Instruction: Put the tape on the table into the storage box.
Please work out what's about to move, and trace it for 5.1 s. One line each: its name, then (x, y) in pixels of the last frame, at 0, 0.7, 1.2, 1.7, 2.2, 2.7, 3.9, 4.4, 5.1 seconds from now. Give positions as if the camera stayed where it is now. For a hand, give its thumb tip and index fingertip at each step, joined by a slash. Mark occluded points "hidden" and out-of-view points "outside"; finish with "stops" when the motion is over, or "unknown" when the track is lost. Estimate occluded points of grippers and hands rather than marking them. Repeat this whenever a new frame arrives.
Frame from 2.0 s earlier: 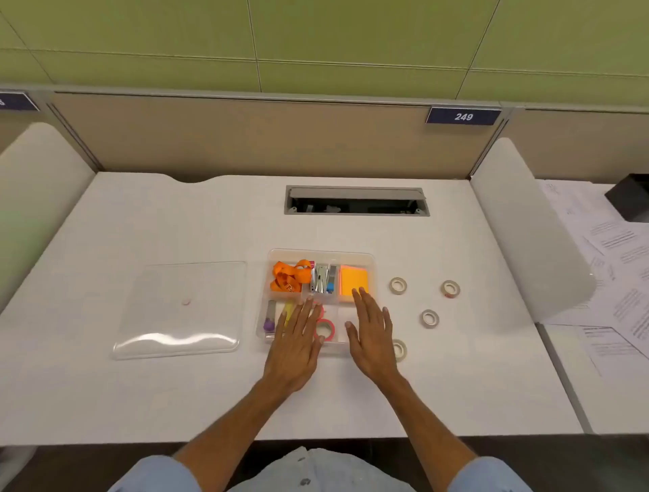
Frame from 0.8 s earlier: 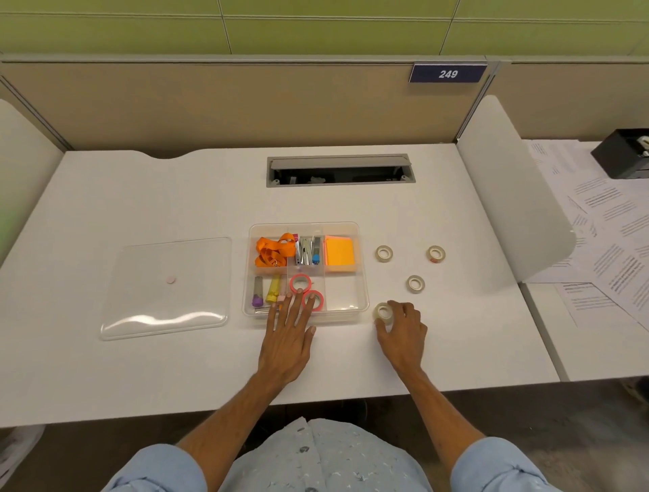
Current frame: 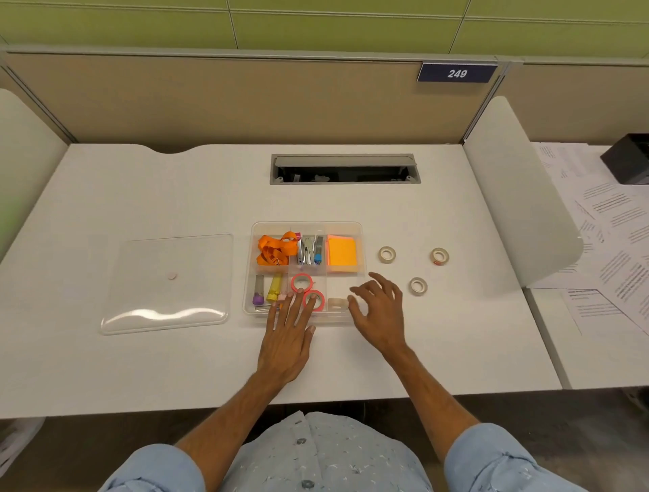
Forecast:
small clear tape roll: (386, 254) (386, 254) (387, 276) (373, 283) (341, 302) stops
small clear tape roll: (418, 286) (418, 286) (418, 286) (418, 286) (418, 286) (418, 285) (365, 290) (356, 305) (356, 305)
right hand: (353, 298)/(354, 291) (392, 278)/(394, 260) (394, 283)/(392, 271) (370, 290)/(375, 278) (371, 297)/(371, 282) (409, 306)/(408, 290) (363, 299)/(367, 285) (375, 297)/(374, 289) (419, 283)/(434, 260)

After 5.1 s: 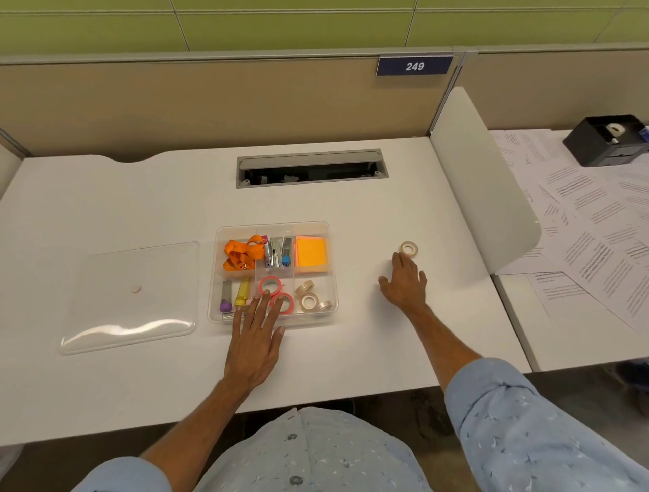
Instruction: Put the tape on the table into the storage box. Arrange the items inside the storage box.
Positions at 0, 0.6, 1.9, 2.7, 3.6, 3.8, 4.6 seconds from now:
small clear tape roll: (409, 249) (392, 257) (321, 297) hidden hidden hidden hidden
right hand: (386, 277)/(400, 254) (385, 284)/(389, 256) (314, 300)/(318, 289) (321, 284)/(313, 275) (314, 286)/(315, 279) (311, 289)/(314, 282) (307, 288)/(306, 273)

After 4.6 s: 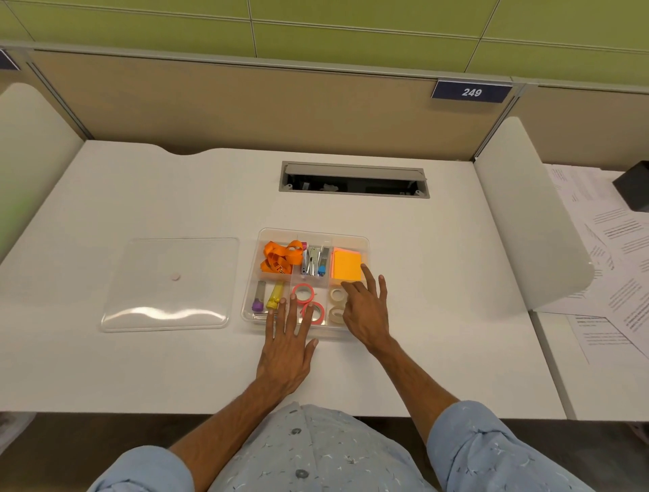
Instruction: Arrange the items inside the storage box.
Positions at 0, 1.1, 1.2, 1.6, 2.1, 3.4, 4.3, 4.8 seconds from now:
small clear tape roll: hidden hidden hidden hidden hidden (351, 309) (342, 312) (336, 316)
right hand: (345, 300)/(344, 284) (340, 296)/(352, 285) (339, 295)/(350, 283) (335, 296)/(350, 280) (337, 297)/(349, 281) (357, 317)/(348, 304) (351, 301)/(349, 300) (344, 308)/(346, 312)

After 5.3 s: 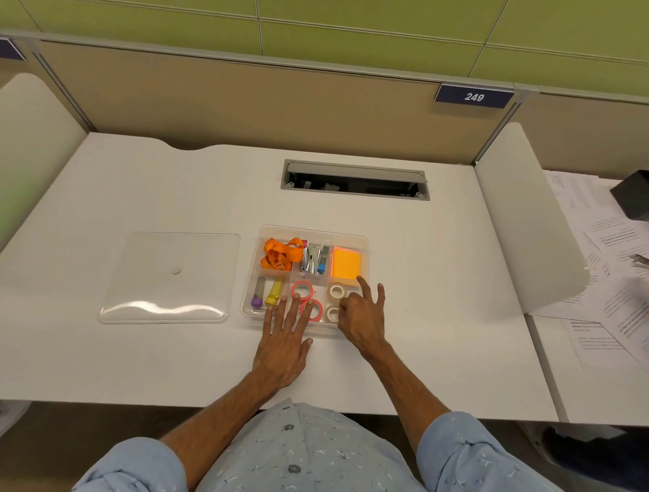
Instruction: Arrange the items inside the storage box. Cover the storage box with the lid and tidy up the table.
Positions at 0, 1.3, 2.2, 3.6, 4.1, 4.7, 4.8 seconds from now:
clear plastic lid: (175, 275) (175, 275) (170, 276) (173, 248) (269, 249) (306, 274) (308, 275)
left hand: (314, 339)/(307, 304) (298, 323)/(289, 291) (160, 347)/(154, 319) (106, 223)/(65, 191) (196, 250)/(199, 240) (241, 276)/(241, 265) (244, 276)/(244, 266)
right hand: (341, 309)/(343, 311) (335, 288)/(335, 287) (196, 333)/(191, 315) (240, 249)/(235, 256) (329, 258)/(333, 255) (370, 277)/(371, 268) (370, 279)/(372, 270)

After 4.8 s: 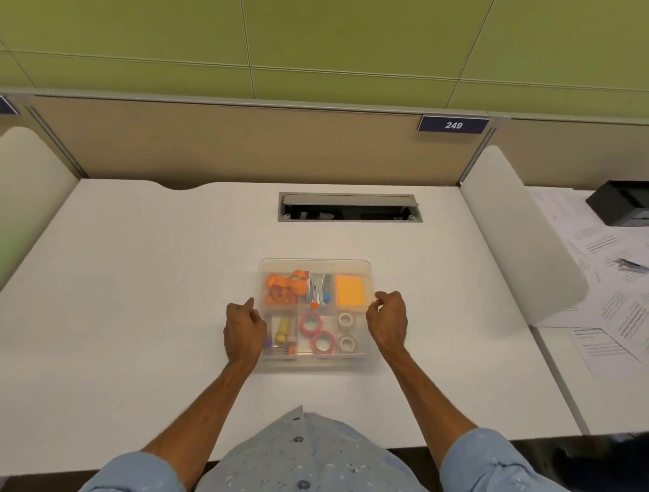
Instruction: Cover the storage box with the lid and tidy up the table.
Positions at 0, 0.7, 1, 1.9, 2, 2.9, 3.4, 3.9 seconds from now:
left hand: (251, 314)/(250, 302) (254, 313)/(251, 304) (272, 321)/(261, 298) (285, 319)/(265, 301) (285, 319)/(265, 299) (290, 280)/(282, 260) stops
right hand: (379, 305)/(380, 296) (382, 306)/(381, 295) (365, 314)/(374, 292) (341, 329)/(355, 299) (341, 329)/(353, 299) (342, 277)/(348, 255) stops

